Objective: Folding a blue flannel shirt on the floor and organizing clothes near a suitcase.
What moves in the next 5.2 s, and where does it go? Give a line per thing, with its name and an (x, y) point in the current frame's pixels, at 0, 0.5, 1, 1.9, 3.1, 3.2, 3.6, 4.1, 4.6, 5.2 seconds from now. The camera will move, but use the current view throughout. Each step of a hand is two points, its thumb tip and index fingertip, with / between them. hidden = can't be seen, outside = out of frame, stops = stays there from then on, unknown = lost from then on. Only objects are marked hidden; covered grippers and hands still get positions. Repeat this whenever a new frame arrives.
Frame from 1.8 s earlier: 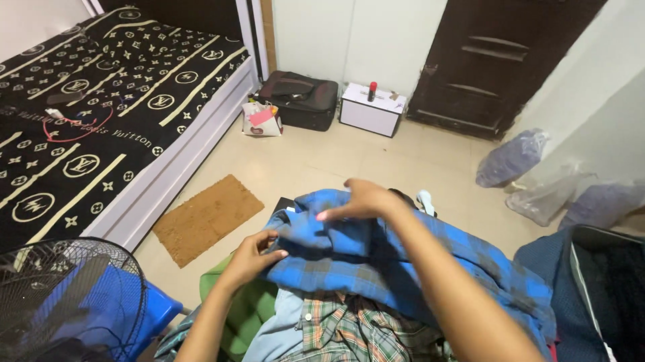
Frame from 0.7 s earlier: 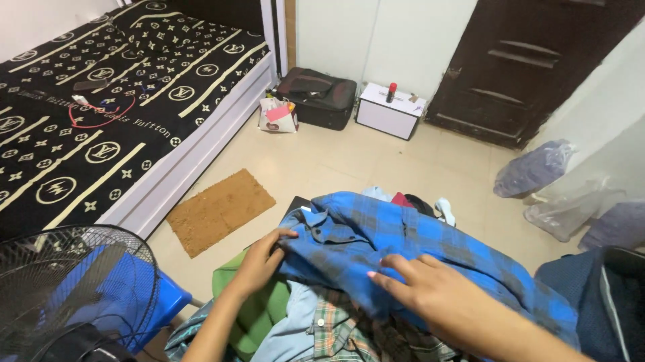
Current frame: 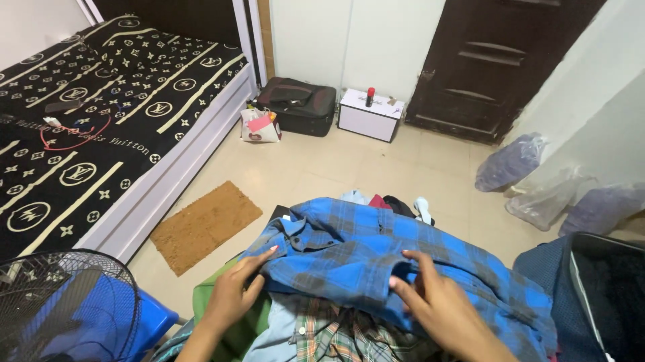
blue plaid flannel shirt: (398, 261) (394, 272) (388, 272) (392, 277) (388, 269) (388, 269) (388, 272) (388, 272) (388, 273) (384, 279)
left hand: (259, 280)/(274, 249) (254, 288)/(280, 254) (249, 287)/(283, 257) (247, 292)/(269, 263) (313, 200)/(281, 192) (335, 204)/(310, 184) (381, 250)/(385, 233) (378, 253)/(381, 231) (381, 256)/(385, 232) (502, 316)/(493, 279)
right hand: (395, 283)/(400, 248) (375, 263)/(384, 234) (377, 245)/(393, 217) (328, 292)/(341, 251) (343, 288)/(354, 253) (344, 289)/(356, 255) (350, 297)/(357, 265) (473, 321)/(477, 304) outside/(549, 342) (515, 310)/(546, 303)

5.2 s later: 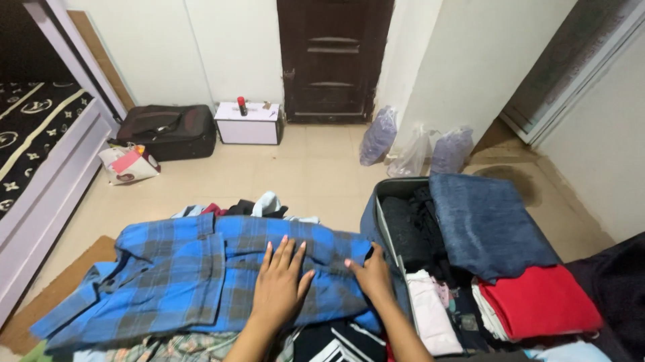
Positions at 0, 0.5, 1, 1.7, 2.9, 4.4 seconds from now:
blue plaid flannel shirt: (222, 277) (228, 275) (229, 276) (243, 269) (245, 266) (203, 270)
left hand: (314, 272)/(303, 243) (320, 267)/(309, 241) (345, 300)/(353, 279) (356, 258)/(348, 230) (366, 253)/(353, 231) (282, 254)/(291, 250)
right hand: (352, 259)/(376, 244) (373, 265)/(381, 273) (390, 302)/(373, 304) (368, 310)/(362, 298) (356, 280)/(351, 263) (293, 246)/(301, 228)

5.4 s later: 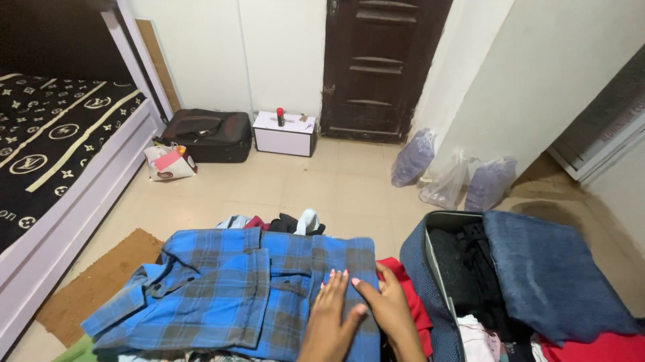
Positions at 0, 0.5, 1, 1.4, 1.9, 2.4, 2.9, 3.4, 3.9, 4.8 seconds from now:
blue plaid flannel shirt: (247, 294) (212, 285) (218, 283) (222, 282) (220, 282) (233, 331) (230, 336) (215, 342) (181, 348) (201, 338)
left hand: (363, 304)/(340, 270) (244, 257)/(290, 254) (258, 302)/(245, 274) (180, 325)/(183, 328) (120, 314)/(112, 315) outside (198, 350)/(186, 318) (277, 336)/(262, 296) (241, 335)/(253, 312) outside/(278, 334)
right hand: (357, 281)/(364, 262) (267, 254)/(290, 230) (276, 251)/(284, 233) (317, 295)/(330, 296) (292, 305)/(299, 303) outside/(347, 355) (314, 333)/(311, 337) (314, 344)/(317, 316) (222, 344)/(254, 275) (288, 294)/(292, 277)

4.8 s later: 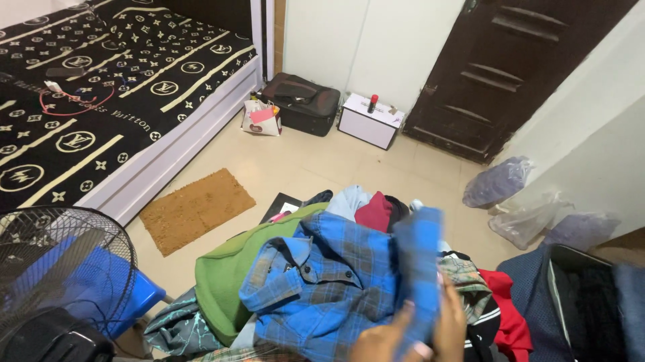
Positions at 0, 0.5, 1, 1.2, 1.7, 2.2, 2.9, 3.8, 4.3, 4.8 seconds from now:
blue plaid flannel shirt: (338, 287) (329, 284) (345, 286) (353, 287) (363, 282) (362, 285) (369, 285) (362, 285) stops
left hand: (414, 343)/(404, 307) (364, 283)/(388, 277) (425, 331)/(418, 304) (458, 339)/(454, 307) (403, 318)/(420, 304) (389, 353)/(398, 345) (410, 317)/(400, 301) (370, 355)/(374, 347) (338, 358)/(336, 349) (287, 316)/(283, 297)
right hand: (439, 275)/(435, 261) (406, 274)/(410, 249) (454, 289)/(429, 267) (511, 321)/(458, 314) (436, 275)/(440, 257) (441, 337)/(428, 303) (427, 331)/(425, 299) (423, 303)/(424, 286) (406, 291)/(413, 279) (397, 273)/(409, 273)

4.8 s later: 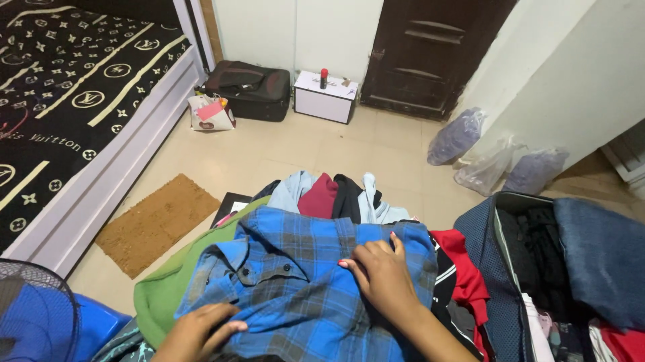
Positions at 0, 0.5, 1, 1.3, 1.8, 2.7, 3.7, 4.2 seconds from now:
blue plaid flannel shirt: (312, 284) (313, 283) (311, 288) (306, 286) (305, 282) (312, 280) (311, 286) (275, 286)
left hand: (242, 330)/(237, 310) (340, 313)/(332, 300) (378, 329)/(376, 277) (378, 327)/(389, 274) (397, 246)/(386, 226) (398, 232)/(384, 215) (384, 303)/(370, 262) (321, 289)/(319, 263)
right hand: (343, 265)/(356, 262) (442, 272)/(451, 257) (398, 245)/(413, 220) (421, 220)/(420, 217) (428, 275)/(425, 280) (404, 298)/(405, 294) (406, 300)/(410, 279) (331, 295)/(340, 253)

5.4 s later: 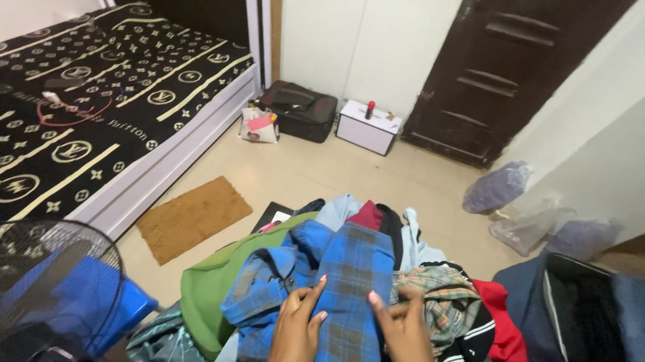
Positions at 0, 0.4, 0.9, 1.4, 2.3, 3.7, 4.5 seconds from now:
blue plaid flannel shirt: (312, 292) (322, 293) (340, 299) (325, 301) (355, 303) (367, 303) (366, 304)
left hand: (324, 316)/(323, 278) (281, 271)/(276, 251) (288, 359)/(280, 335) outside/(292, 328) (350, 326)/(342, 312) (309, 360)/(317, 309) (280, 349)/(303, 314)
right hand: (378, 298)/(403, 286) (383, 297)/(388, 293) (426, 304)/(415, 298) (418, 327)/(437, 295) (463, 332)/(490, 312) (369, 316)/(377, 300) (346, 355)/(336, 309)

